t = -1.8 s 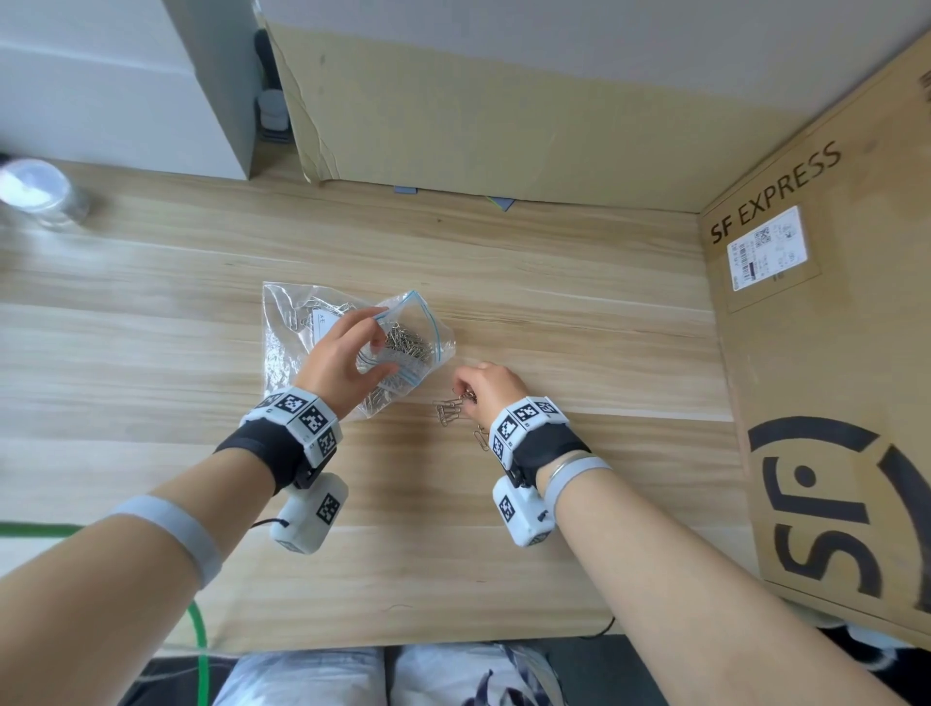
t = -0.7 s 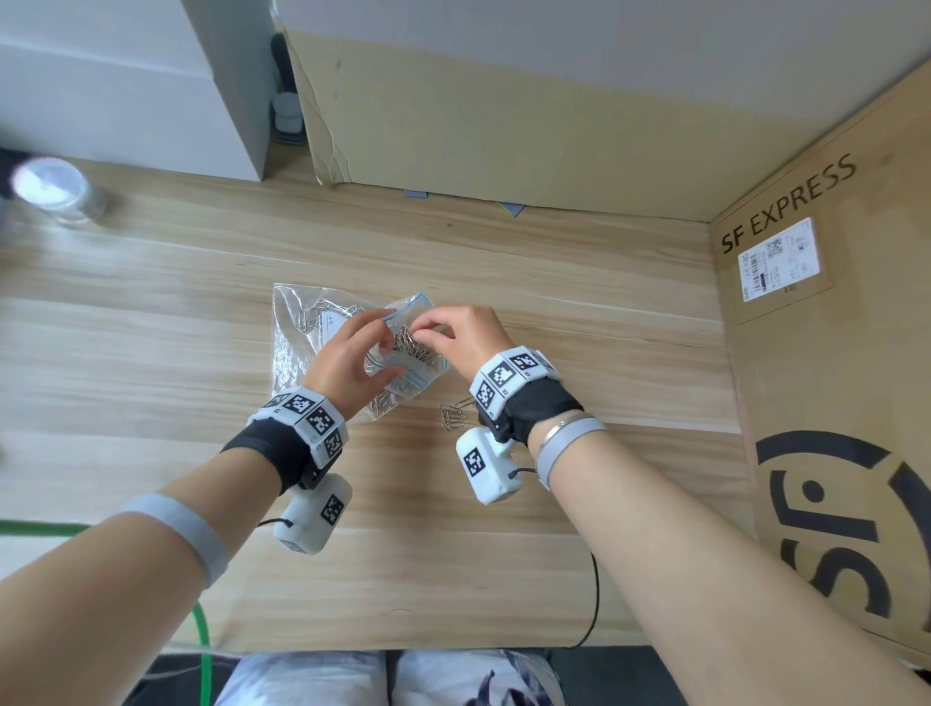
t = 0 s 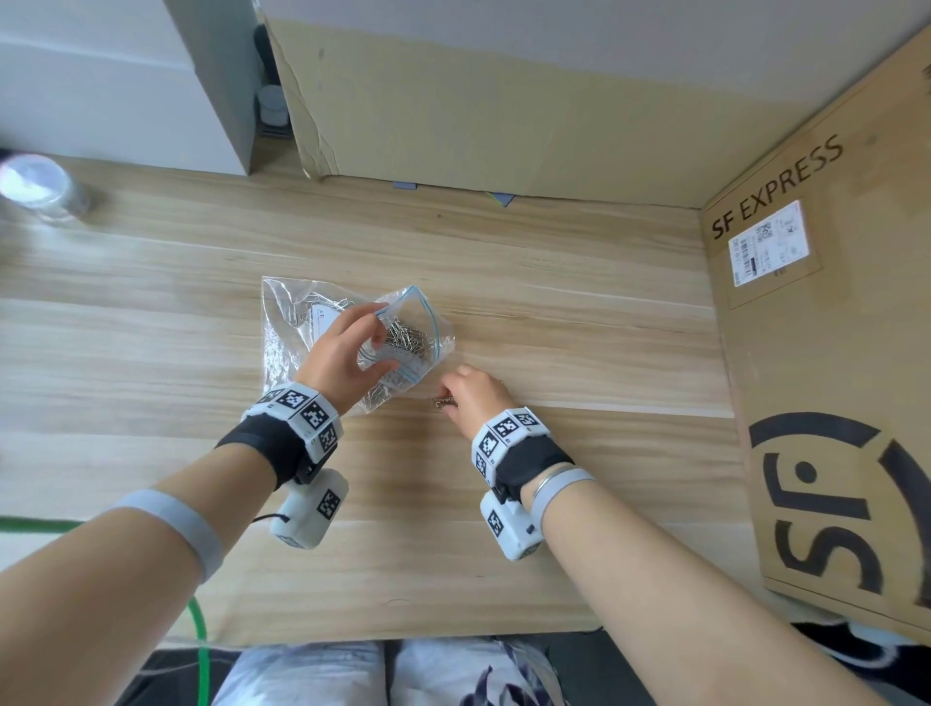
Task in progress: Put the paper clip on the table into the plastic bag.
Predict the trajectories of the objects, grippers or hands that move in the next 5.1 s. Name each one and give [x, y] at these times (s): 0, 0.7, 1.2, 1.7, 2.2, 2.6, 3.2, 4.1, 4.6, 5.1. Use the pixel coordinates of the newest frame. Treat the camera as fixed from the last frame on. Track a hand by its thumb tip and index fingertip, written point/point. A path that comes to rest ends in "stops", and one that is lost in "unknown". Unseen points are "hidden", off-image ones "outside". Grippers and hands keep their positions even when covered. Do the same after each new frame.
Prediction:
small bunch of metal paper clips: [444, 400] [463, 375] [429, 332] hidden hidden hidden hidden hidden hidden hidden
bunch of metal paper clips: [481, 430] [481, 430] [485, 423] [489, 417] [492, 411] [493, 403] [487, 373] hidden hidden hidden
right hand: [444, 408]/[443, 392] [474, 384]/[462, 385] [432, 329]/[427, 327] [433, 400]/[425, 393] [484, 443]/[475, 381] [491, 410]/[485, 404] [493, 378]/[479, 379] [489, 397]/[475, 372] [510, 403]/[503, 398] [509, 400]/[501, 398]

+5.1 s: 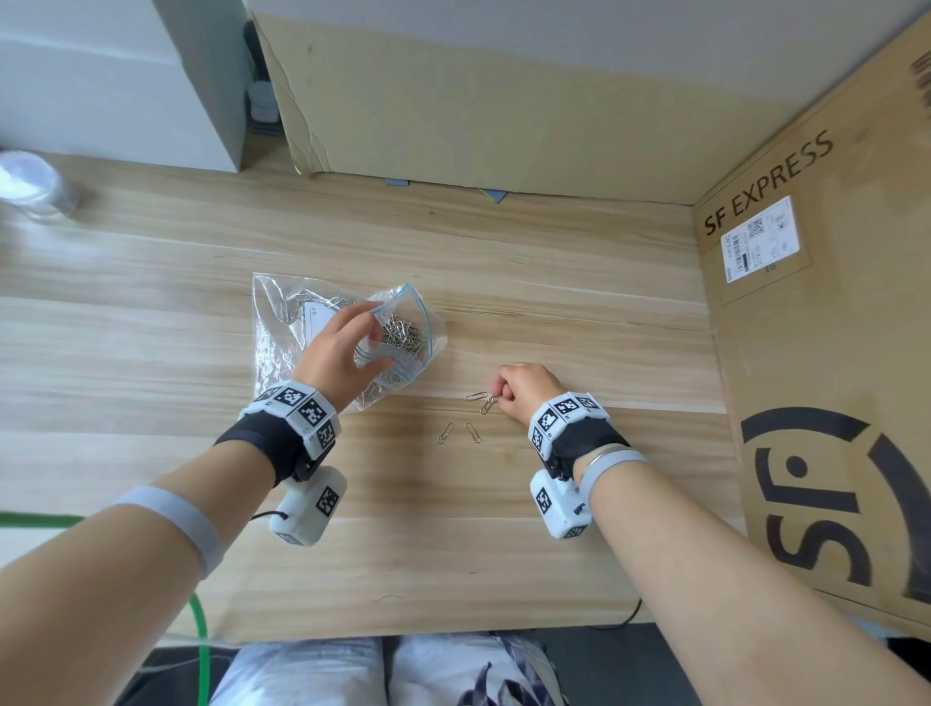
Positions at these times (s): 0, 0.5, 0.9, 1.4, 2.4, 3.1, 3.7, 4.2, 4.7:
few metal paper clips: [489, 403] [488, 401] [484, 402] [476, 400] [396, 331] hidden hidden hidden hidden
metal paper clip: [473, 432] [473, 432] [473, 432] [473, 432] [473, 432] [473, 432] [466, 444] [444, 436] hidden
right hand: [502, 397]/[494, 394] [510, 399]/[497, 392] [501, 402]/[488, 404] [488, 399]/[472, 393] [397, 335]/[390, 321] [497, 399]/[484, 401] [473, 431]/[470, 438] [452, 428]/[447, 425] [457, 414]/[464, 417]

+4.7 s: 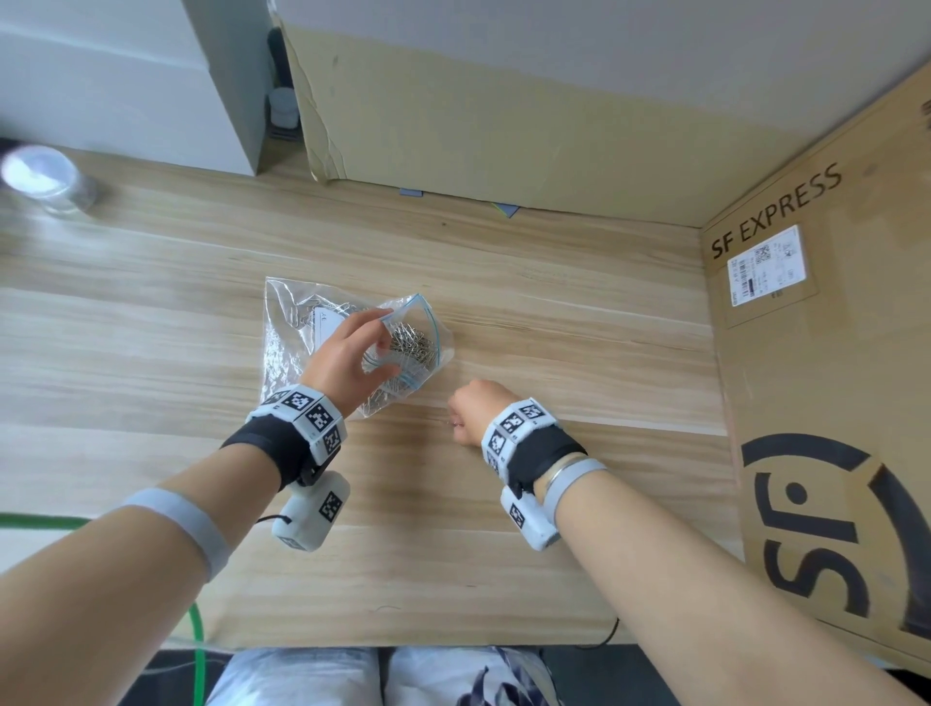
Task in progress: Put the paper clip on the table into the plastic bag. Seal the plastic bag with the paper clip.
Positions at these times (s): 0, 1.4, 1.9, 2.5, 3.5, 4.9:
clear zip plastic bag: [355, 344] [419, 352] [447, 355] [471, 386] [462, 386] [457, 386]
left hand: [391, 369]/[382, 357] [414, 348]/[425, 304] [440, 316]/[426, 291] [450, 313]/[439, 306] [442, 310]/[431, 307] [440, 310]/[437, 307]
right hand: [461, 425]/[468, 428] [494, 323]/[478, 325] [519, 320]/[516, 329] [514, 288]/[506, 306] [450, 311]/[451, 310] [452, 312]/[448, 306]

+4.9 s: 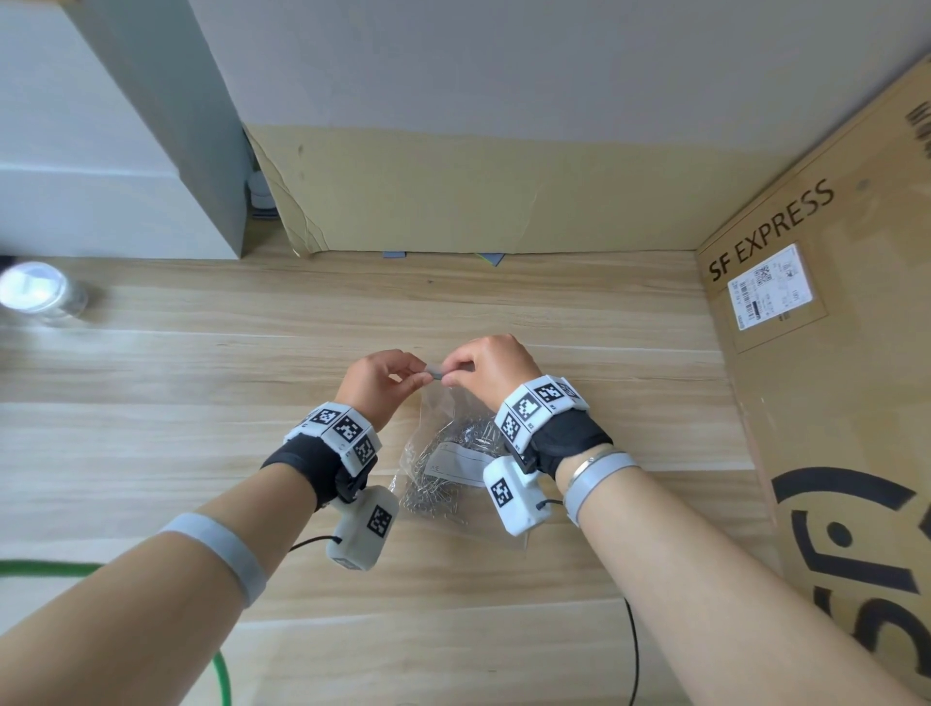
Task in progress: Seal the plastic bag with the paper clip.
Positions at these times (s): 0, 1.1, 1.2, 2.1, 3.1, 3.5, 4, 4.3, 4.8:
right hand: [441, 379]/[437, 372] [446, 385]/[448, 383] [445, 387]/[449, 385] [455, 391]/[462, 390] [455, 386]/[457, 384] stops

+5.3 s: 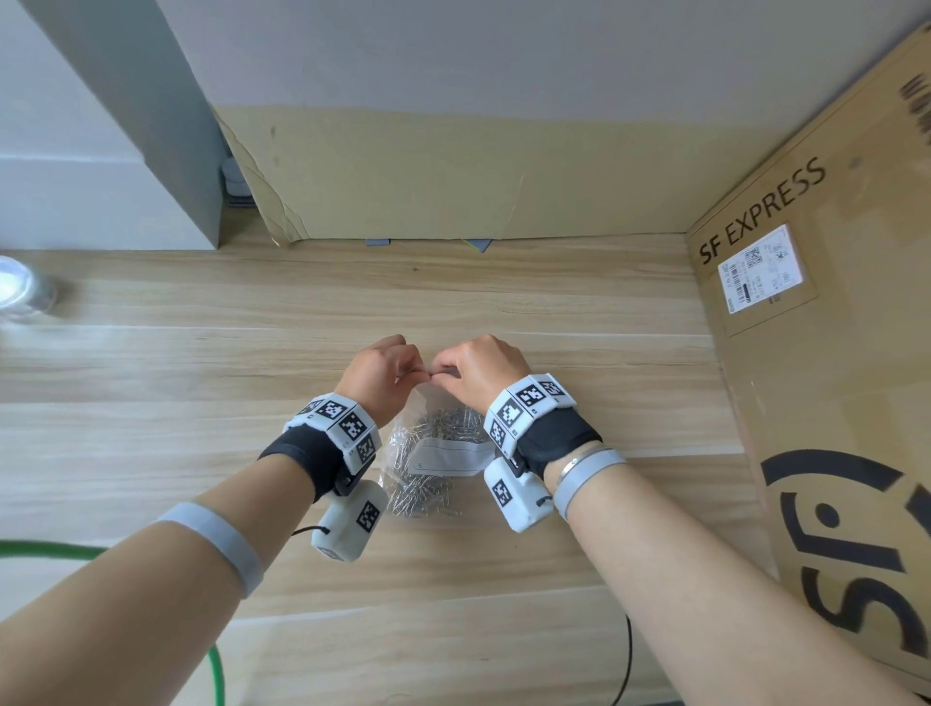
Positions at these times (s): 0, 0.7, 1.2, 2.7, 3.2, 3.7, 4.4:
clear zip plastic bag: [441, 447] [447, 439] [452, 432] [460, 393] [466, 389] [480, 344] [482, 291]
left hand: [424, 373]/[416, 378] [412, 356]/[400, 362] [412, 345]/[402, 351] [404, 373]/[408, 346] [408, 352]/[407, 357] [415, 305]/[422, 315] [424, 261]/[425, 257]
right hand: [433, 374]/[435, 380] [498, 360]/[498, 360] [529, 354]/[532, 360] [510, 372]/[520, 350] [517, 370]/[519, 364] [530, 313]/[554, 327] [520, 267]/[530, 281]

